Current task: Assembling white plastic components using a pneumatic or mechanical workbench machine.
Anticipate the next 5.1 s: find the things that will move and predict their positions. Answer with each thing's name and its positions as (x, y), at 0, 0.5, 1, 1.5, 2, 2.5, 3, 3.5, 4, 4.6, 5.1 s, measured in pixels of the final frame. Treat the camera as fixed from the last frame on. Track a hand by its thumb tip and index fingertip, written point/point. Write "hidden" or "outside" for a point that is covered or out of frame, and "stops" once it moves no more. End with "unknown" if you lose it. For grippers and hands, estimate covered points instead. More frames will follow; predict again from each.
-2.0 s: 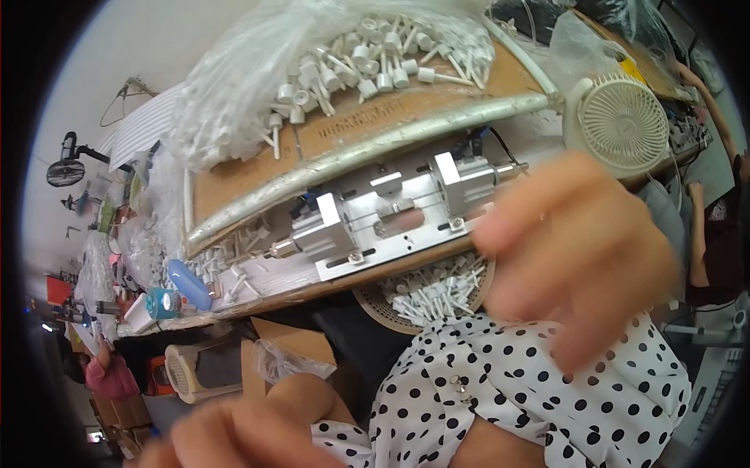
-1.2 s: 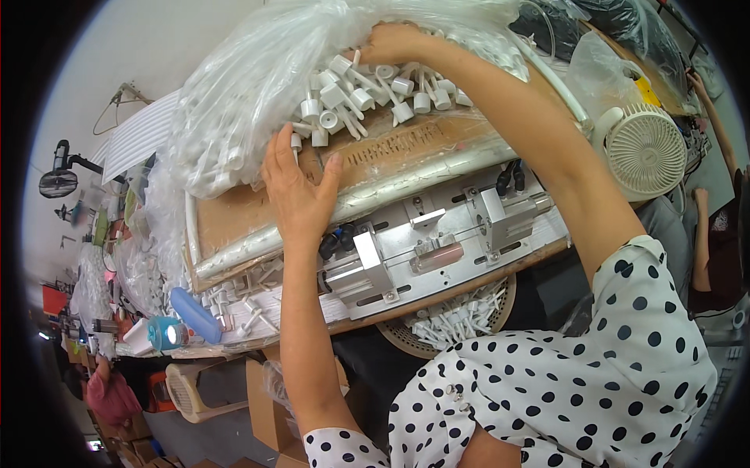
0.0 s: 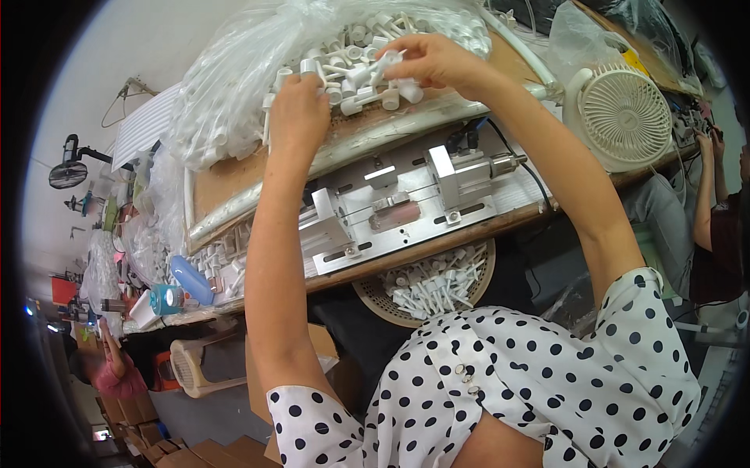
white plastic stemmed cap: (393, 61) (443, 56) (390, 192) (397, 216) hidden hidden hidden hidden hidden hidden hidden
white plastic stemmed cap: (309, 70) (331, 198) (367, 230) (370, 235) (390, 192) (403, 223) hidden hidden hidden hidden hidden
white plastic stemmed cap: hidden hidden hidden hidden (431, 109) (417, 210) (388, 190) hidden hidden hidden hidden
white plastic stemmed cap: hidden hidden hidden hidden hidden (355, 104) (338, 124) (390, 201) (392, 190) (397, 208) hidden
white plastic stemmed cap: hidden hidden hidden hidden hidden hidden (440, 78) (424, 72) (455, 106) (420, 159) (389, 190)
left hand: (323, 92)/(319, 78) (303, 208)/(304, 190) (377, 250)/(362, 233) (376, 259)/(369, 245) (412, 228)/(403, 214) (355, 113)/(352, 99) (351, 146)/(336, 132) (402, 228)/(401, 220) (403, 225)/(401, 217) (335, 171)/(324, 165) (275, 150)/(276, 151)
right hand: (382, 71)/(378, 63) (452, 58)/(438, 57) (407, 231)/(406, 221) (407, 129)/(397, 117) (437, 114)/(425, 102) (429, 223)/(426, 210) (405, 231)/(406, 222) (437, 81)/(433, 73) (451, 119)/(441, 98) (432, 212)/(425, 186) (403, 232)/(401, 227)

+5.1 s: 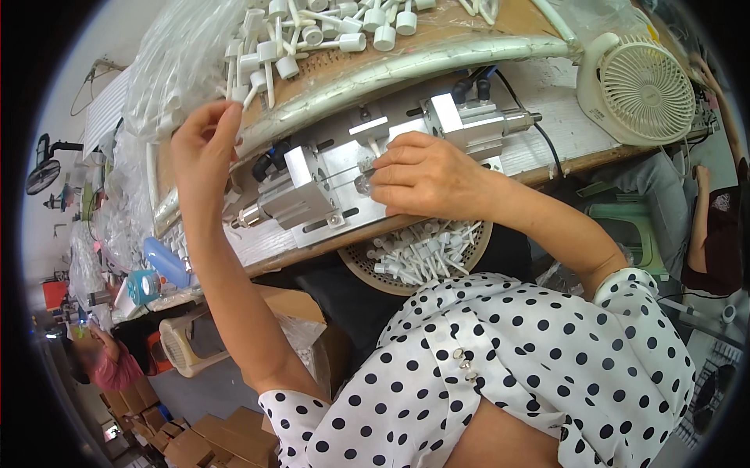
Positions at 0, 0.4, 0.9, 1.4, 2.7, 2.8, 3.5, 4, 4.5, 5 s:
white plastic stemmed cap: (376, 149) (388, 175) hidden hidden hidden hidden hidden hidden hidden hidden
white plastic stemmed cap: (250, 97) (296, 168) (377, 155) (400, 196) hidden hidden hidden hidden hidden hidden
white plastic stemmed cap: (386, 35) (386, 35) (380, 42) (426, 150) hidden hidden hidden hidden hidden hidden
white plastic stemmed cap: hidden hidden hidden hidden (378, 178) (376, 154) (386, 172) hidden hidden hidden
white plastic stemmed cap: hidden hidden hidden (414, 18) (402, 47) (408, 56) (400, 177) (371, 151) (409, 204) hidden
white plastic stemmed cap: hidden hidden hidden hidden hidden hidden hidden (289, 80) (380, 159) (378, 149)
white plastic stemmed cap: hidden hidden hidden hidden hidden hidden (410, 19) (410, 19) (396, 29) (441, 61)
left hand: (236, 109)/(239, 109) (298, 188)/(290, 169) (395, 194)/(389, 179) (357, 73)/(333, 66) (388, 202)/(385, 186) (389, 197)/(387, 182) (346, 32)/(322, 23) (275, 109)/(274, 84) (390, 200)/(389, 179) (401, 195)/(393, 175)
right hand: (394, 198)/(391, 192) (374, 134)/(365, 109) (398, 38)/(396, 35) (437, 172)/(433, 144) (397, 63)/(399, 44) (405, 72)/(402, 50) (414, 203)/(412, 180) (393, 194)/(396, 185) (403, 34)/(406, 24) (444, 83)/(436, 54)

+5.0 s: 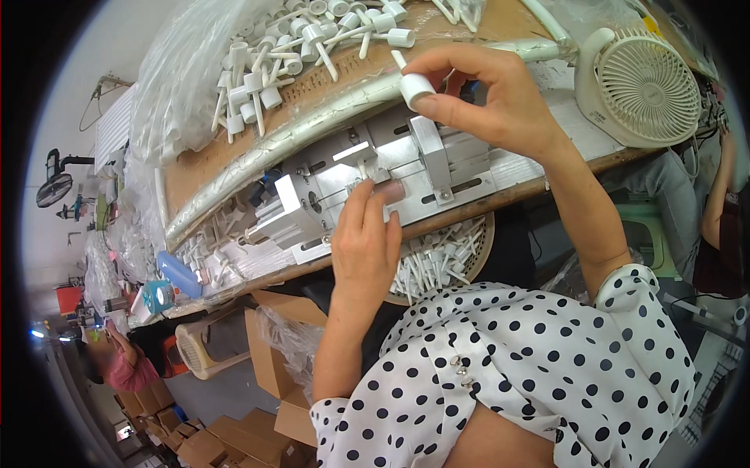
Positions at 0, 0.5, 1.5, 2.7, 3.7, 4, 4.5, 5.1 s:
white plastic stemmed cap: (363, 172) (383, 212) hidden hidden hidden hidden hidden hidden
white plastic stemmed cap: (412, 84) (393, 196) (370, 196) (377, 208) hidden hidden hidden hidden
white plastic stemmed cap: hidden hidden (327, 255) (350, 244) (380, 197) (380, 197) hidden hidden
white plastic stemmed cap: hidden hidden hidden hidden hidden (404, 145) (361, 171) hidden
white plastic stemmed cap: hidden hidden hidden hidden hidden hidden (193, 96) (361, 179)
white plastic stemmed cap: hidden hidden hidden hidden hidden hidden (396, 37) (387, 55)
left hand: (393, 212)/(383, 194) (318, 53)/(326, 41) (326, 247)/(307, 234) (361, 257)/(345, 239) (367, 170)/(354, 155) (263, 71)/(241, 69) (214, 71)/(197, 65) (389, 216)/(377, 193)
right hand: (419, 105)/(412, 74) (418, 212)/(397, 193) (395, 214)/(387, 204) (379, 164)/(364, 143) outside (406, 173)/(407, 141) (380, 231)/(380, 203) (388, 59)/(399, 49)

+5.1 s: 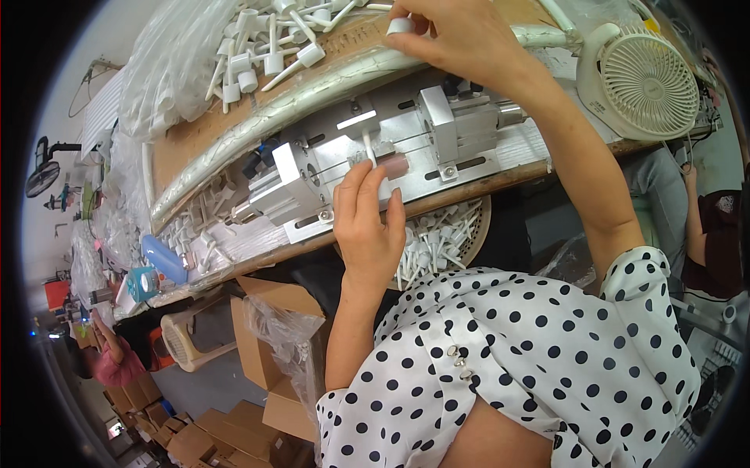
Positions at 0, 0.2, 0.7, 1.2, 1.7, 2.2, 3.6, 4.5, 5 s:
white plastic stemmed cap: (369, 149) (370, 139) (397, 208) hidden hidden hidden hidden hidden hidden
white plastic stemmed cap: (401, 27) (416, 42) (396, 176) (380, 169) hidden hidden hidden hidden hidden
white plastic stemmed cap: (301, 62) (301, 62) (308, 117) (318, 174) (368, 142) (366, 141) (402, 231) hidden hidden
white plastic stemmed cap: hidden (396, 21) (396, 21) (396, 21) (403, 39) (442, 98) (385, 163) hidden hidden
white plastic stemmed cap: hidden hidden hidden (286, 48) (286, 48) (286, 48) (286, 48) (272, 58) (372, 185)
left hand: (391, 192)/(381, 167) (397, 190)/(388, 164) (322, 44)/(288, 53) (325, 203)/(312, 172) (381, 199)/(387, 171) (379, 196)/(385, 167) (388, 247)/(383, 216) (283, 77)/(267, 59) (383, 209)/(372, 192)
right hand: (401, 31)/(413, 23) (424, 52)/(423, 37) (409, 200)/(408, 178) (384, 129)/(369, 102) (413, 48)/(399, 34) (450, 120)/(436, 86) (406, 191)/(395, 177) outside (458, 12)/outside

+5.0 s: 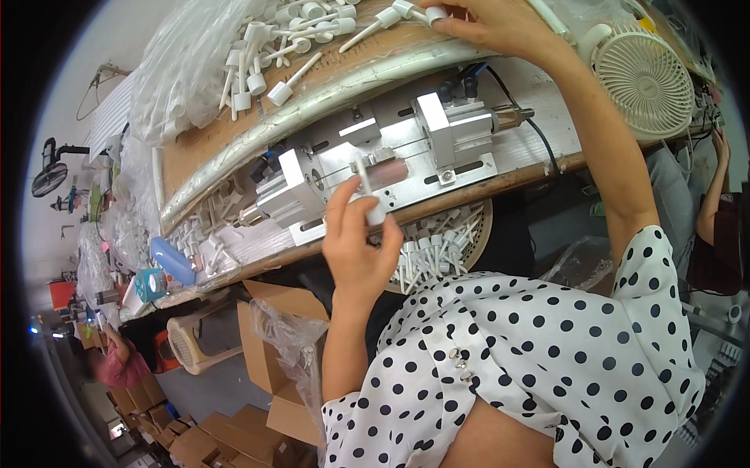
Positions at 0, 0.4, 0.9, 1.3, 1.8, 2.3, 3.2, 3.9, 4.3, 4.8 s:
white plastic stemmed cap: (369, 193) (365, 153) (415, 231) hidden hidden hidden hidden hidden hidden hidden
white plastic stemmed cap: (435, 15) (445, 35) (375, 170) (378, 179) hidden hidden hidden hidden hidden hidden
white plastic stemmed cap: (288, 84) (288, 84) (282, 73) (295, 171) (361, 153) hidden hidden hidden hidden hidden
white plastic stemmed cap: (377, 25) (377, 25) (377, 25) (377, 25) (391, 38) (380, 177) (368, 160) (402, 220) hidden hidden
white plastic stemmed cap: hidden hidden hidden hidden (324, 49) (336, 42) (274, 134) (361, 179) (365, 153) (403, 222)
white plastic stemmed cap: hidden hidden hidden hidden hidden hidden hidden (421, 31) (447, 30) (380, 157)
left hand: (381, 216)/(371, 200) (392, 196)/(385, 175) (283, 83)/(285, 68) (309, 189)/(296, 165) (397, 197)/(386, 178) (358, 38)/(324, 42) (300, 150)/(287, 132) (379, 209)/(372, 193) (393, 195)/(387, 179) (307, 49)/(325, 34)
right hand: (446, 24)/(432, 11) (455, 51)/(439, 25) (397, 203)/(380, 190) (375, 127)/(367, 111) (396, 54)/(388, 42) (388, 216)/(398, 184) (387, 214)/(397, 190) (396, 9)/outside (457, 44)/(447, 34) (411, 202)/(394, 200)

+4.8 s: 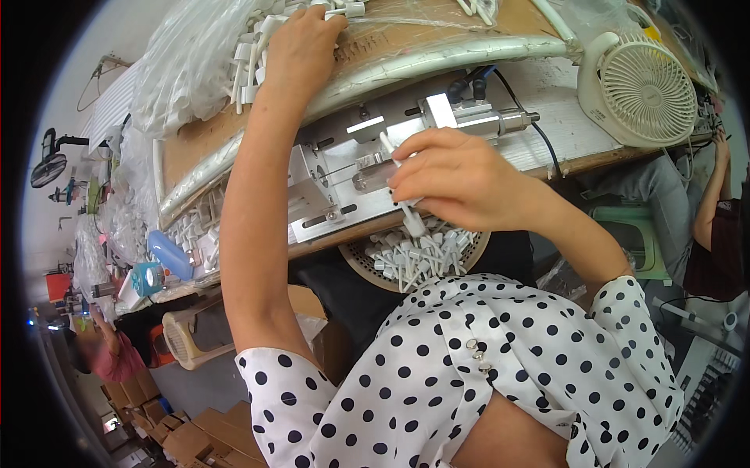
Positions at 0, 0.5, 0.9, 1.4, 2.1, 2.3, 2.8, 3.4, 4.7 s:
white plastic stemmed cap: (393, 152) (371, 147) (406, 210) hidden hidden hidden hidden hidden hidden
white plastic stemmed cap: hidden (293, 14) (294, 110) (377, 149) (405, 223) hidden hidden hidden hidden
white plastic stemmed cap: hidden hidden hidden (415, 10) (395, 182) (377, 144) (397, 185) hidden hidden
white plastic stemmed cap: hidden hidden hidden hidden hidden (310, 3) (296, 135) (372, 150) hidden
white plastic stemmed cap: hidden hidden hidden hidden (438, 13) (438, 13) (429, 11) (457, 70) (387, 182)
white plastic stemmed cap: hidden hidden hidden hidden hidden hidden hidden (308, 51) (376, 176)
left hand: (318, 40)/(337, 26) (303, 9)/outside (303, 132)/(296, 101) (409, 188)/(395, 165) (298, 34)/(310, 22) (308, 22)/(317, 14) (302, 130)/(297, 107) (411, 183)/(387, 167) (387, 200)/(383, 192)
right hand: (420, 199)/(404, 196) (394, 198)/(388, 189) (360, 9)/(351, 0) (404, 17)/outside (409, 203)/(404, 180) (396, 203)/(401, 187) (435, 15)/(431, 5) (452, 105)/(454, 68) (421, 23)/(411, 13)

